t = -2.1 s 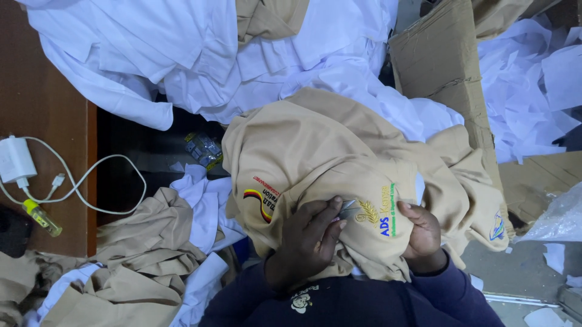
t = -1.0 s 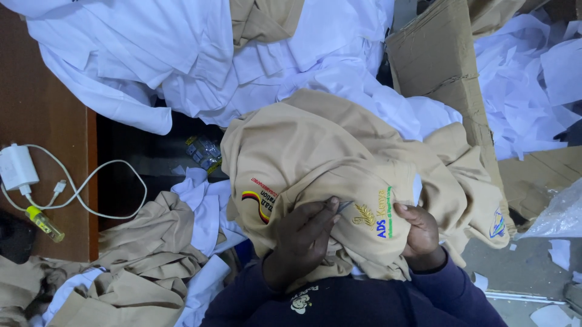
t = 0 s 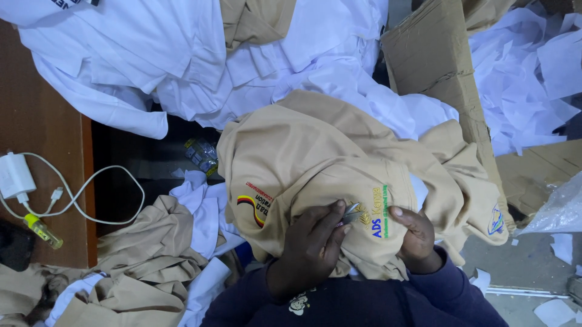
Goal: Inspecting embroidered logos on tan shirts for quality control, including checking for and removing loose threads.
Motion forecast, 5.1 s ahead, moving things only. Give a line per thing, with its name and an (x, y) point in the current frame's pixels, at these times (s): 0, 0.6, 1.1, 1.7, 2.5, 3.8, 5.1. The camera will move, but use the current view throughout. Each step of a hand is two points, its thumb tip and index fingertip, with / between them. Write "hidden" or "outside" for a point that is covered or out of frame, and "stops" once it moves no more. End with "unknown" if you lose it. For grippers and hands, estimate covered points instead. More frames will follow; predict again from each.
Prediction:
pink thread snips: (345, 218) (346, 217) (345, 214) (349, 217) (353, 216) stops
left hand: (344, 225)/(341, 204) (348, 224)/(343, 203) (342, 219)/(342, 202) (347, 226)/(345, 204) (347, 223)/(351, 207) stops

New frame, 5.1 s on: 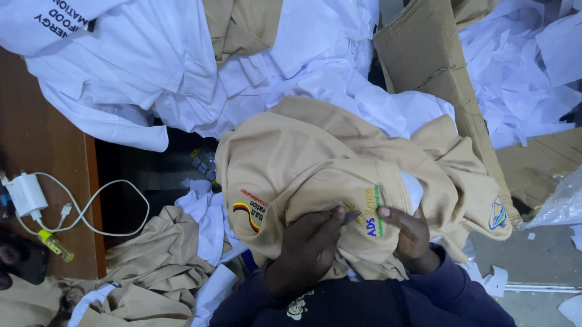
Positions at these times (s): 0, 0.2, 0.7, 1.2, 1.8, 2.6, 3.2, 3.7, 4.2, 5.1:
pink thread snips: (346, 219) (344, 218) (345, 261) (333, 209) (328, 203) (338, 198) (339, 202) (344, 216) (349, 214) (347, 219)
left hand: (338, 227)/(343, 211) (339, 226)/(339, 207) (364, 271)/(375, 245) (340, 207)/(355, 201) (355, 199)/(354, 196) (336, 203)/(343, 186) (334, 202)/(345, 189) (341, 222)/(345, 201) (343, 218)/(349, 203) (343, 224)/(348, 207)
right hand: (381, 210)/(379, 182) (379, 213)/(376, 179) (383, 211)/(375, 181) (382, 207)/(379, 179) (384, 211)/(378, 183) (387, 193)/(380, 179) (392, 192)/(386, 170) (385, 194)/(381, 172) (386, 202)/(388, 184) (384, 197)/(387, 179)

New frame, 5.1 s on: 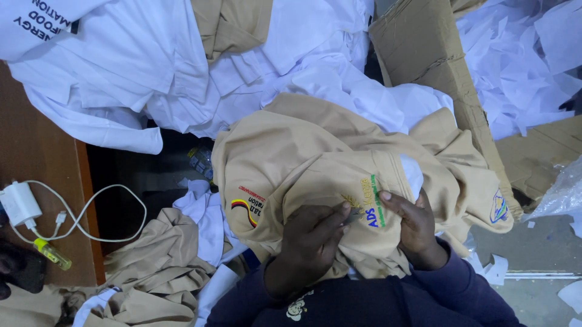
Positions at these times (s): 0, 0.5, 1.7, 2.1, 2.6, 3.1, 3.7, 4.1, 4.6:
tan shirt with embroidered logos: (345, 172) (345, 171) (345, 173) (348, 182) (271, 237) outside (318, 192) (316, 181) (313, 188)
pink thread snips: (347, 219) (350, 218) (349, 216) (219, 233) (64, 253) (27, 247) (51, 249) stops
yellow lighter: (53, 253) (53, 253) (53, 253) (53, 253) (53, 253) (29, 263) outside (305, 218) (315, 238)
left hand: (343, 224)/(348, 207) (345, 224)/(350, 206) (341, 220)/(349, 207) (353, 279)/(369, 258) (77, 231)/(41, 228) (43, 241)/(14, 246) (13, 293)/outside (310, 241)/(315, 232) (309, 226)/(315, 247)
right hand: (384, 194)/(387, 175) (381, 209)/(384, 194) (379, 199)/(381, 175) (391, 216)/(377, 186) unknown

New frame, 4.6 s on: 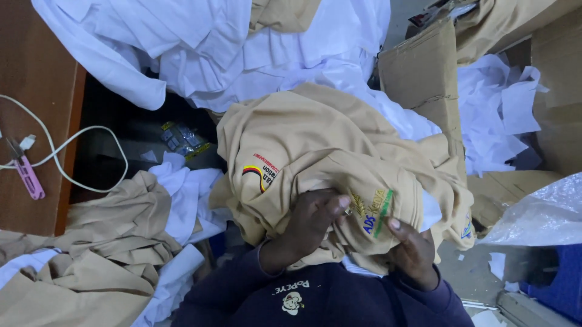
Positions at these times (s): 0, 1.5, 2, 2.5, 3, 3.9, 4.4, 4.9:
tan shirt with embroidered logos: (338, 168) (328, 168) (330, 168) (342, 172) (332, 168) (347, 170) stops
pink thread snips: (27, 173) (27, 173) (27, 173) (27, 173) (27, 173) (349, 210) (345, 206) (351, 218)
yellow lighter: (346, 208) (341, 199) (329, 202) (316, 205) outside (21, 193) stops
left hand: (343, 196)/(338, 218) (335, 183)/(336, 206) (345, 193)/(332, 213) (298, 202)/(311, 201) outside (342, 219)/(353, 195) (341, 214)/(349, 191) (350, 226)/(358, 204)
right hand: (389, 223)/(394, 196) (386, 224)/(396, 187) (388, 221)/(396, 202) (385, 221)/(400, 196) (384, 202)/(384, 177) (379, 222)/(384, 204) (387, 213)/(380, 186) (398, 204)/(397, 178)

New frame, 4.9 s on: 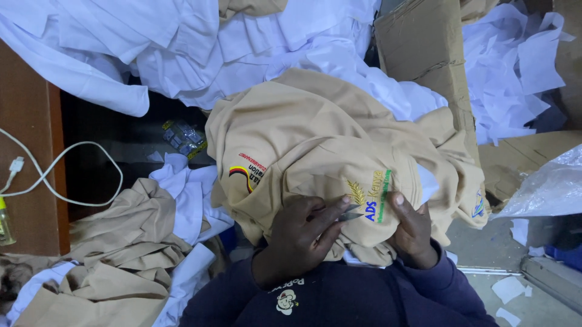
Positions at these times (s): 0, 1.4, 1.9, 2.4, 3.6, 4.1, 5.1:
pink thread snips: (342, 215) (369, 216) (372, 211) (366, 214) (370, 210) (368, 212) (372, 207)
left hand: (342, 223)/(347, 201) (367, 223)/(372, 200) (358, 215)/(372, 203) (361, 218)/(371, 201) (360, 216)/(370, 198) (364, 218)/(372, 197) (361, 211)/(374, 196)
right hand: (394, 194)/(392, 164) (402, 183)/(385, 178) (400, 187)/(389, 171) (400, 190)/(391, 171) (403, 192)/(393, 167) (403, 192)/(393, 171) (402, 191)/(388, 169)

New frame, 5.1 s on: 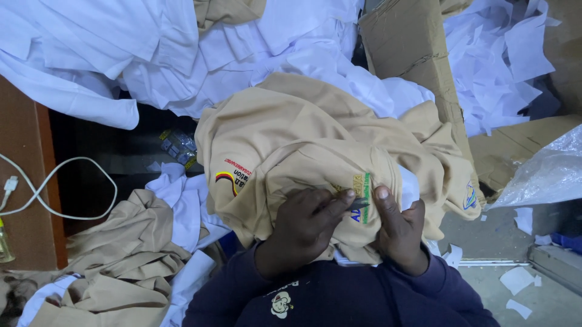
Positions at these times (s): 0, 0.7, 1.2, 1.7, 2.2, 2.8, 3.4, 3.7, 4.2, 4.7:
left hand: (343, 210)/(352, 194) (337, 211)/(351, 198) (340, 212)/(344, 188) (343, 211)/(347, 186) (342, 211)/(347, 188) (341, 210)/(351, 191) (332, 207)/(349, 189) (327, 210)/(349, 191) (338, 210)/(347, 187) (342, 209)/(351, 188)
right hand: (379, 188)/(366, 167) (375, 192)/(377, 174) (379, 196)/(376, 167) (378, 195)/(374, 166) (378, 194)/(376, 163) (379, 198)/(378, 168) (378, 198)/(378, 171) (377, 196)/(376, 171) (382, 197)/(383, 171) (378, 198)/(380, 170)

